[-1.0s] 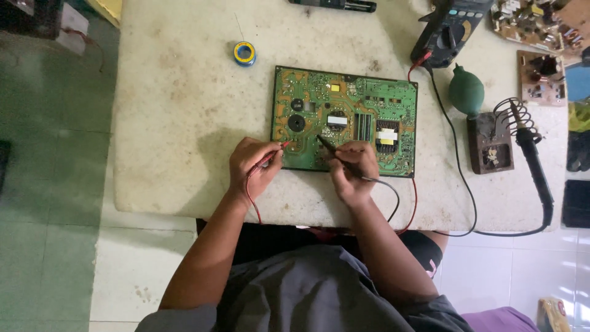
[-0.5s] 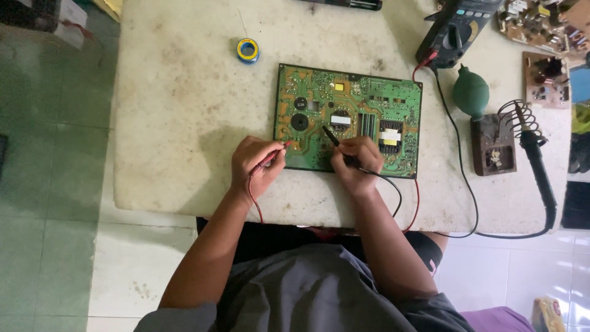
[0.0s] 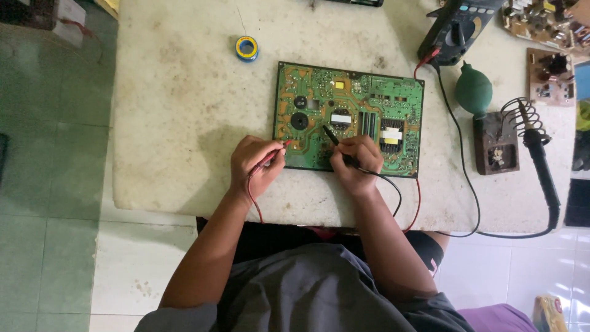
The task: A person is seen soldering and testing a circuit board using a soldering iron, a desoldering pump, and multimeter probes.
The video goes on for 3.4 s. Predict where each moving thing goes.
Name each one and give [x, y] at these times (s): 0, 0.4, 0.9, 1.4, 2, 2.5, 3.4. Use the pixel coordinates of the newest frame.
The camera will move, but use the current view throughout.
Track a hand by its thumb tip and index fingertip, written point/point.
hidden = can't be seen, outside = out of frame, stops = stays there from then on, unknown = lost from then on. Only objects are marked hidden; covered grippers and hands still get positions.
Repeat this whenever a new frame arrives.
red multimeter probe: [274, 153] [274, 153] [274, 153] [274, 153] [273, 154] [274, 153] [265, 117]
left hand: [281, 149]/[283, 148] [283, 148]/[284, 147] [284, 149]/[284, 148] [283, 149]/[284, 148] [282, 148]/[284, 147] [283, 149]/[284, 148] [276, 113]/[274, 109]

